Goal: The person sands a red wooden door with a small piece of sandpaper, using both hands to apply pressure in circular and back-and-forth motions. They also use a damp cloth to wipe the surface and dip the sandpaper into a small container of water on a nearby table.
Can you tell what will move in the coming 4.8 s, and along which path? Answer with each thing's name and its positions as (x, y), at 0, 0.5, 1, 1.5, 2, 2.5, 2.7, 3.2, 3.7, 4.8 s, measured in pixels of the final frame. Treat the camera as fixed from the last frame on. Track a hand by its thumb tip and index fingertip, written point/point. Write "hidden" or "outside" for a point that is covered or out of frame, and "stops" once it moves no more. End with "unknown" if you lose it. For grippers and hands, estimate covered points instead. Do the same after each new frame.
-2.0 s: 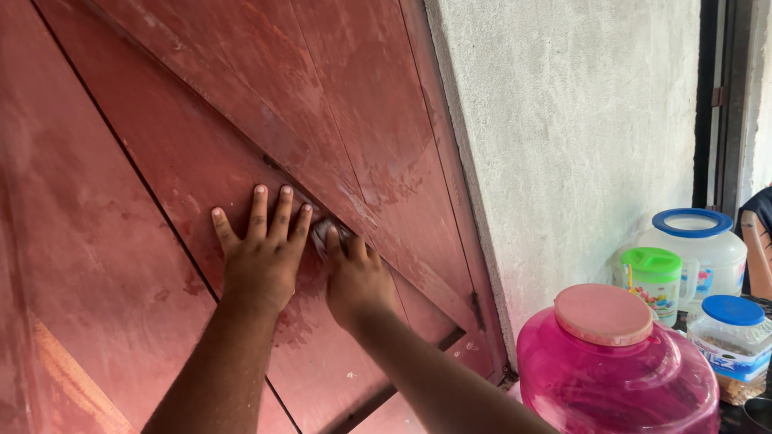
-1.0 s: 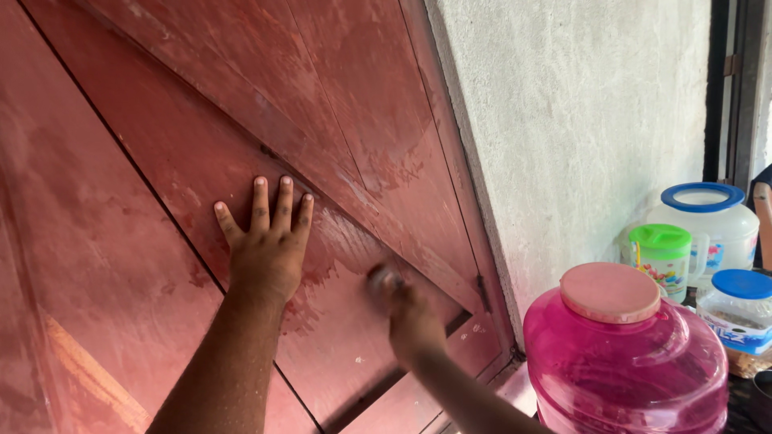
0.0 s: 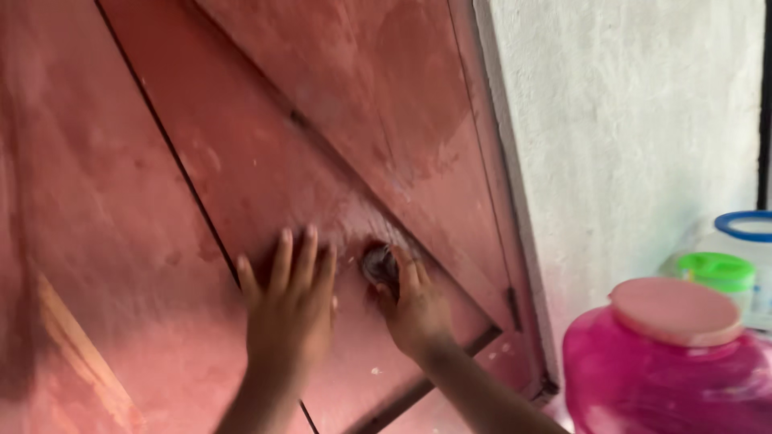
small gray cloth: (380, 264) (364, 309) (359, 326) (347, 302) (344, 325) (347, 344) (343, 319) (334, 361) (325, 373) (315, 386)
left hand: (328, 297)/(326, 245) (331, 375)/(316, 341) (323, 389)/(301, 356) (325, 389)/(302, 355) (326, 386)/(289, 362) (308, 377)/(279, 354) (297, 367)/(273, 335) (287, 379)/(274, 354) (280, 387)/(268, 357) (278, 384)/(273, 355)
right hand: (382, 289)/(396, 248) (375, 333)/(371, 298) (373, 341)/(366, 314) (363, 315)/(353, 293) (368, 345)/(347, 319) (359, 368)/(347, 341) (360, 338)/(346, 312) (351, 377)/(330, 356) (347, 390)/(325, 371) (340, 402)/(311, 385)

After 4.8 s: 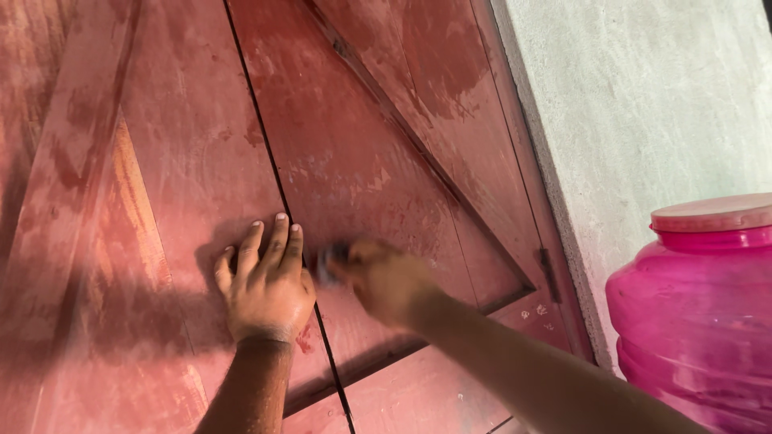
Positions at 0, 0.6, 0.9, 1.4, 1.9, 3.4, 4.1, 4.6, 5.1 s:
small gray cloth: (330, 264) (359, 177) (365, 200) (345, 227) (337, 310) (456, 238) (434, 243) (404, 214) (489, 252)
left hand: (294, 261)/(293, 229) (303, 257)/(290, 231) (303, 257)/(292, 231) (300, 261)/(292, 230) (294, 257)/(294, 229) (331, 276)/(334, 241) (344, 286)/(351, 251) stops
right hand: (354, 286)/(326, 265) (372, 204)/(359, 178) (382, 211)/(371, 190) (369, 235)/(351, 213) (369, 319)/(334, 305) (458, 261)/(450, 244) (434, 268)/(431, 245) (422, 231)/(415, 225) (500, 272)/(495, 250)

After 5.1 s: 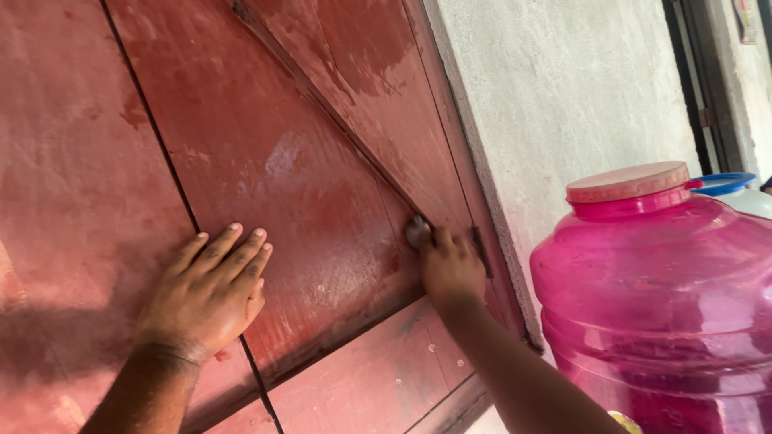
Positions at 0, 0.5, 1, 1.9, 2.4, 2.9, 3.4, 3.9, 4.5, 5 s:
small gray cloth: (419, 233) (387, 265) (418, 237) (276, 366) (426, 298) (292, 366) (288, 369) (289, 385) (341, 358) (374, 330)
left hand: (257, 280)/(260, 244) (259, 279)/(261, 243) (258, 277)/(259, 244) (261, 277)/(265, 245) (258, 278)/(261, 245) (259, 277)/(260, 246) (279, 329)/(279, 297) (285, 409)/(270, 367) (284, 408)/(278, 368) (287, 406)/(277, 370)
right hand: (430, 252)/(425, 230) (413, 284)/(391, 274) (434, 261)/(425, 242) (281, 378)/(295, 388) (416, 276)/(427, 292) (309, 388)/(316, 365) (292, 397)/(303, 365) (297, 422)/(308, 365) (344, 397)/(347, 350) (396, 337)/(404, 322)

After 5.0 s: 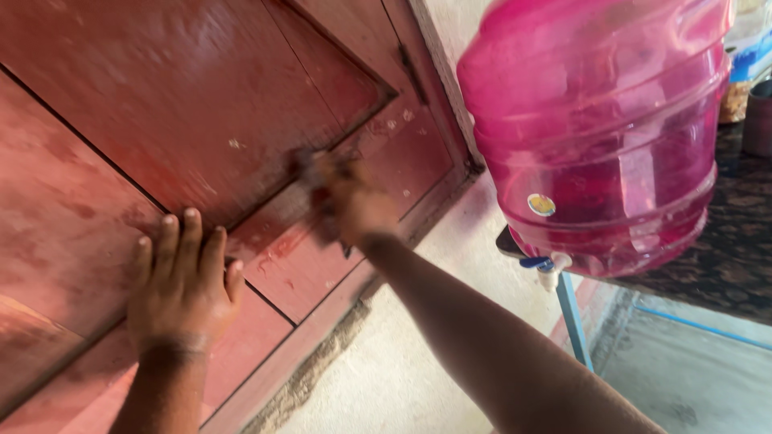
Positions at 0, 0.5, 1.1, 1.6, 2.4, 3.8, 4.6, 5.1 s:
small gray cloth: (309, 178) (302, 180) (374, 133) (233, 259) (263, 266) (345, 242) (254, 8) outside
left hand: (235, 258)/(215, 232) (233, 260)/(215, 234) (227, 266)/(208, 231) (213, 265)/(198, 225) (256, 278)/(242, 232) (266, 283)/(258, 247) (245, 34)/(238, 17) outside
right hand: (332, 181)/(340, 166) (317, 203)/(311, 168) (390, 159)/(384, 116) (251, 277)/(230, 244) (261, 281)/(249, 271) (336, 201)/(334, 208) (260, 30)/(268, 32) outside

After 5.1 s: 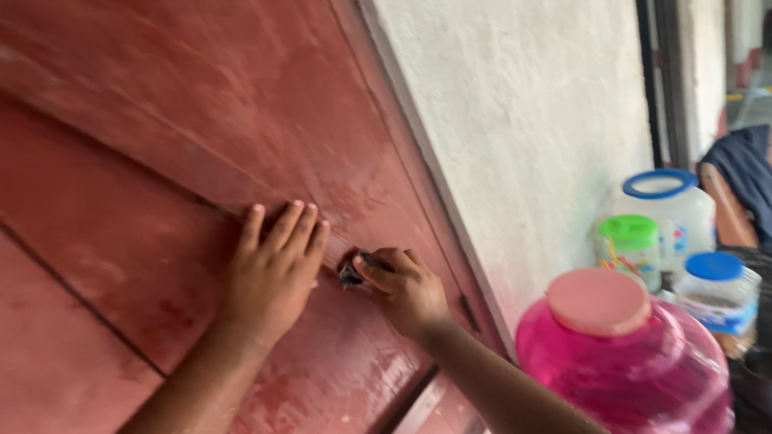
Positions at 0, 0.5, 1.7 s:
small gray cloth: (353, 270) (353, 255) (376, 225)
left hand: (313, 271)/(322, 217) (336, 265)/(339, 226) (374, 253)/(354, 203)
right hand: (364, 283)/(356, 260) (362, 263)/(358, 240) (396, 224)/(380, 212)

